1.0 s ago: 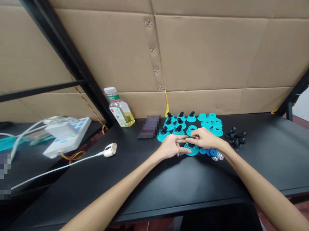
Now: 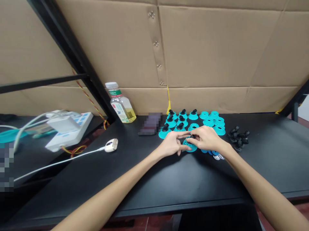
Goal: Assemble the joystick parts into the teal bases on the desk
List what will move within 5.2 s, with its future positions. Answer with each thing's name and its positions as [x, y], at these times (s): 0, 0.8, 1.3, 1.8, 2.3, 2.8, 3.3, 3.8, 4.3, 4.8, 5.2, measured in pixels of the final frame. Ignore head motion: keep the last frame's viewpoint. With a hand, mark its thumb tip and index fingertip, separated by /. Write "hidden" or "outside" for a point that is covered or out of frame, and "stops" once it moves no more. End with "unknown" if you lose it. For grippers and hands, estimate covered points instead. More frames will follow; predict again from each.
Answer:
teal base with black joystick fitted: [190, 145] [202, 120] [192, 118] [191, 122] stops
teal base: [194, 127] [194, 127] [194, 127] [194, 127] [193, 132] [194, 142] stops
silver metal disc: hidden [206, 145] [206, 145] [206, 145] [206, 145] [206, 145] [206, 145] [206, 145] [205, 140] [192, 135] [191, 135]
left hand: [192, 150]/[192, 134] [193, 141]/[191, 129] [191, 141]/[193, 136] [192, 142]/[193, 137] [192, 141]/[192, 136] [195, 148]/[193, 131] [193, 145]/[192, 132] [193, 144]/[191, 131] [193, 144]/[191, 131] [192, 138]/[192, 137] [190, 136]/[190, 137]
right hand: [189, 139]/[194, 142] [202, 112]/[212, 122] [190, 115]/[196, 119] [190, 118]/[197, 122] [194, 132]/[196, 132] [195, 137]/[195, 141] [212, 143]/[209, 144] [208, 150]/[207, 147] [203, 142]/[206, 142] [192, 135]/[192, 136] [191, 135]/[192, 139]

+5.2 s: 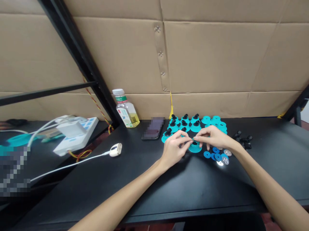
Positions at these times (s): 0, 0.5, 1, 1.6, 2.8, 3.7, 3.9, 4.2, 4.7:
teal base: [195, 146] [195, 146] [195, 147] [195, 146] [193, 137] stops
left hand: [193, 140]/[193, 142] [188, 141]/[193, 140] [192, 143]/[191, 139] [196, 150]/[195, 140] [193, 143]/[191, 130] [194, 144]/[192, 135] [194, 144]/[192, 138] stops
right hand: [194, 140]/[195, 144] [196, 141]/[194, 140] [195, 142]/[196, 141] [194, 143]/[192, 141] [194, 128]/[193, 128] stops

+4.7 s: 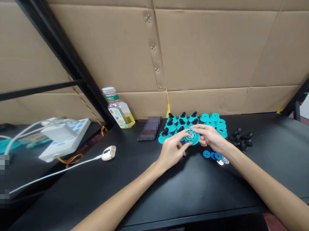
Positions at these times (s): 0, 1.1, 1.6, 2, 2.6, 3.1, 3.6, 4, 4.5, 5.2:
teal base: [192, 137] [191, 137] [192, 138] [191, 142] stops
blue plastic disc: [206, 154] [206, 154] [206, 154] [206, 154] [206, 149] [200, 144] [193, 141] [191, 140] stops
right hand: [193, 129]/[191, 129] [193, 129]/[191, 129] [194, 128]/[193, 128] [206, 152]/[208, 150] [204, 150]/[207, 147] [198, 143]/[199, 143] [194, 137]/[194, 139] [194, 138]/[192, 138] [190, 140]/[190, 138] [194, 138]/[191, 138]

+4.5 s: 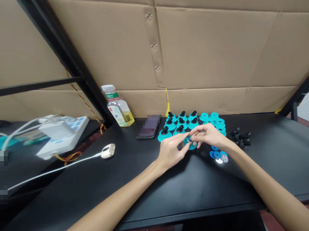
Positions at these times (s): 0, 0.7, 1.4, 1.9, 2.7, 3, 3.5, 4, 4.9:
left hand: [189, 142]/[191, 134] [190, 142]/[191, 135] [189, 141]/[190, 135] [191, 143]/[190, 140] [193, 143]/[192, 140] [193, 144]/[191, 140] [193, 144]/[193, 142] [193, 145]/[189, 133] [193, 145]/[190, 140]
right hand: [190, 139]/[189, 137] [194, 137]/[190, 136] [195, 135]/[190, 136] [198, 131]/[194, 130] [196, 130]/[193, 130] [197, 130]/[195, 130] [197, 130]/[194, 131] [194, 135]/[192, 137] [196, 137]/[191, 134]

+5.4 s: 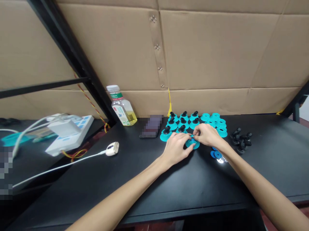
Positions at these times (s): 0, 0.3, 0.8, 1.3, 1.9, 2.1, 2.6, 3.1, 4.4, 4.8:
black joystick part: hidden hidden hidden [233, 136] [224, 123] [211, 127] [196, 135] stops
left hand: [194, 144]/[192, 141] [194, 143]/[193, 140] [194, 144]/[193, 135] [194, 144]/[193, 134] [194, 144]/[193, 129] stops
right hand: [197, 137]/[194, 137] [194, 137]/[193, 137] [221, 123]/[221, 123] [232, 134]/[235, 133] [226, 121]/[228, 122] [211, 122]/[210, 124] [196, 136]/[195, 135] [195, 139]/[193, 137] stops

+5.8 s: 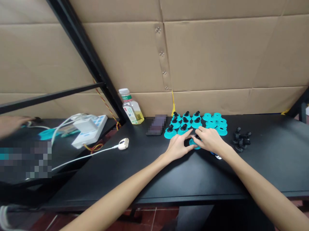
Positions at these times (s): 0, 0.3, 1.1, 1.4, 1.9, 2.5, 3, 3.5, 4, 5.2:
left hand: [197, 145]/[194, 128] [197, 144]/[193, 129] [197, 144]/[194, 129] [197, 145]/[194, 128] [197, 145]/[194, 129] [197, 145]/[194, 129] [198, 145]/[193, 127] [197, 145]/[192, 128] [197, 146]/[195, 134] [196, 145]/[191, 127]
right hand: [193, 136]/[196, 135] [192, 136]/[199, 138] [199, 139]/[197, 137] [200, 135]/[194, 136] [199, 138]/[196, 137] [198, 137]/[198, 139] [197, 137]/[200, 139] [196, 138]/[201, 141] [193, 136]/[199, 141] [196, 135]/[198, 138]

